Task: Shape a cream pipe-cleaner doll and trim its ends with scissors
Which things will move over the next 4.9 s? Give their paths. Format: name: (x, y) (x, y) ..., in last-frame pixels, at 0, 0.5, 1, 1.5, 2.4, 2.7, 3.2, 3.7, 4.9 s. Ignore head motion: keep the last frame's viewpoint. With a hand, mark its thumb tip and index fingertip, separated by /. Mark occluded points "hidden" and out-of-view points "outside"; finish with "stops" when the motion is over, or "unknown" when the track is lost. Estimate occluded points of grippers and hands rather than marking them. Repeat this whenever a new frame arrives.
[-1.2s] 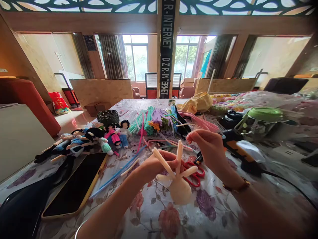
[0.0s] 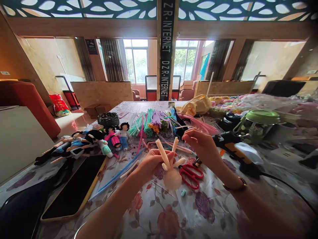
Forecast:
cream pipe-cleaner doll: (170, 170) (170, 167) (170, 164) (170, 164) (172, 166) (173, 165) (175, 162) stops
left hand: (177, 154)/(178, 158) (177, 153)/(176, 155) (175, 152)/(176, 153) (176, 154)/(174, 154) (176, 154)/(178, 152) (176, 153)/(178, 150) (176, 156)/(176, 151) stops
right hand: (183, 136)/(184, 141) (183, 135)/(181, 144) (178, 141)/(177, 145) (176, 142)/(176, 148) (172, 150)/(172, 155) (173, 148)/(172, 152) (173, 146)/(174, 151) (176, 144)/(176, 151) (172, 152)/(173, 159)

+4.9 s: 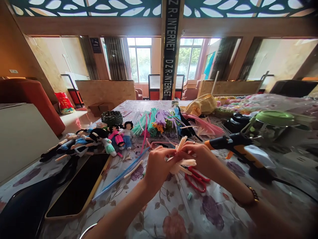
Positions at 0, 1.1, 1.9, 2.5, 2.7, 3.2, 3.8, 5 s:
cream pipe-cleaner doll: (179, 161) (178, 162) (179, 164) (178, 165) (178, 164) (178, 166) (178, 165) (180, 177)
left hand: (182, 155)/(181, 153) (180, 157)/(180, 153) (182, 158)/(180, 156) (182, 158)/(180, 157) (182, 158)/(181, 158) (179, 160)/(182, 159) (180, 156)/(180, 157) (183, 167)/(186, 171)
right hand: (178, 152)/(178, 160) (180, 147)/(180, 153) (178, 157)/(180, 162) (178, 156)/(183, 163) (179, 157)/(185, 163) (181, 152)/(185, 161) (187, 139)/(186, 142) (182, 144)/(190, 160)

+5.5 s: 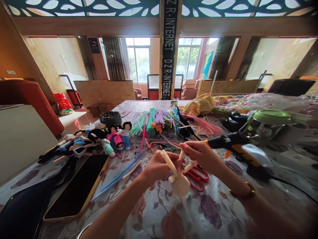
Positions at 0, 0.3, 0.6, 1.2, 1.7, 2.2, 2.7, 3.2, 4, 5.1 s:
cream pipe-cleaner doll: (179, 177) (177, 176) (174, 176) (174, 176) (174, 177) (174, 179) (166, 178) (163, 178) (153, 164) (149, 163)
red-handled scissors: (194, 175) (194, 175) (194, 175) (194, 175) (194, 175) (194, 175) (194, 175) (194, 175) (190, 173) (187, 150)
left hand: (186, 163)/(184, 169) (184, 157)/(183, 166) (184, 161)/(179, 169) (182, 152)/(181, 162) (180, 151)/(181, 159) (179, 155)/(180, 158) (180, 153)/(180, 160) (180, 154)/(178, 160) (163, 141)/(164, 144) (160, 142)/(159, 145)
right hand: (180, 144)/(187, 157) (180, 144)/(184, 159) (178, 146)/(180, 162) (178, 147)/(185, 158) (184, 140)/(183, 145) (182, 145)/(179, 144) (180, 144)/(188, 161) (178, 147)/(184, 161) (195, 175)/(199, 175) (182, 152)/(188, 148)

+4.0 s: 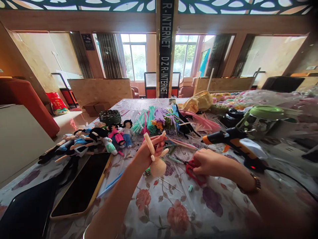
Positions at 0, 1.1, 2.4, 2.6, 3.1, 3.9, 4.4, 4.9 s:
cream pipe-cleaner doll: (157, 159) (152, 159) (150, 166) stops
red-handled scissors: (192, 167) (187, 146) (188, 166) stops
left hand: (167, 137)/(167, 140) (162, 139)/(162, 141) (170, 150)/(167, 153) (173, 153)/(167, 158) (172, 153)/(171, 159) (175, 154)/(169, 159) (174, 155)/(168, 158) (174, 154)/(168, 157)
right hand: (196, 169)/(200, 169) (184, 148)/(188, 144) (180, 164)/(196, 178) (181, 165)/(195, 179) (180, 165)/(192, 178) (178, 167)/(190, 177) stops

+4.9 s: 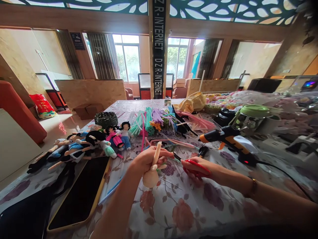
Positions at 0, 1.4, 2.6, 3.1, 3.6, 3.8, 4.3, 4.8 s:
cream pipe-cleaner doll: (153, 169) (154, 170) (157, 169) (161, 163) (170, 162) stops
red-handled scissors: (188, 165) (188, 168) (195, 157) (195, 161) stops
left hand: (176, 154)/(169, 157) (175, 155)/(168, 160) (172, 149)/(172, 149) (171, 138)/(171, 137) (178, 142)/(178, 139) (178, 142)/(178, 139) (180, 143)/(181, 138) (180, 144)/(181, 140)
right hand: (179, 165)/(191, 175) (185, 170)/(198, 181) (194, 157)/(201, 162) (191, 147)/(189, 150) (183, 140)/(183, 146) (182, 143)/(179, 143) (183, 142)/(180, 142) (182, 146)/(176, 136)

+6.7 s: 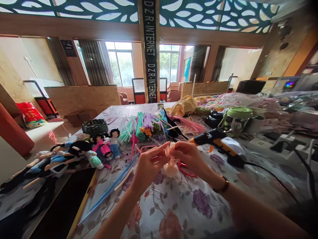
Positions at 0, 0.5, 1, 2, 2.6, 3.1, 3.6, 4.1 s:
cream pipe-cleaner doll: (171, 164) (166, 165) (172, 164) (165, 177) (167, 178) (167, 178) (168, 178) (174, 170)
left hand: (171, 158)/(169, 142) (166, 158)/(168, 148) (165, 153)/(165, 150) (167, 155)/(167, 149) (169, 154)/(167, 156) (170, 155)/(168, 156) (172, 158)/(171, 152) (172, 157)/(171, 145)
right hand: (169, 152)/(171, 154) (168, 157)/(171, 158) (172, 148)/(170, 155) (170, 152)/(172, 150) (168, 156)/(170, 154) (169, 153)/(169, 154) (171, 154)/(172, 155) (177, 143)/(175, 143)

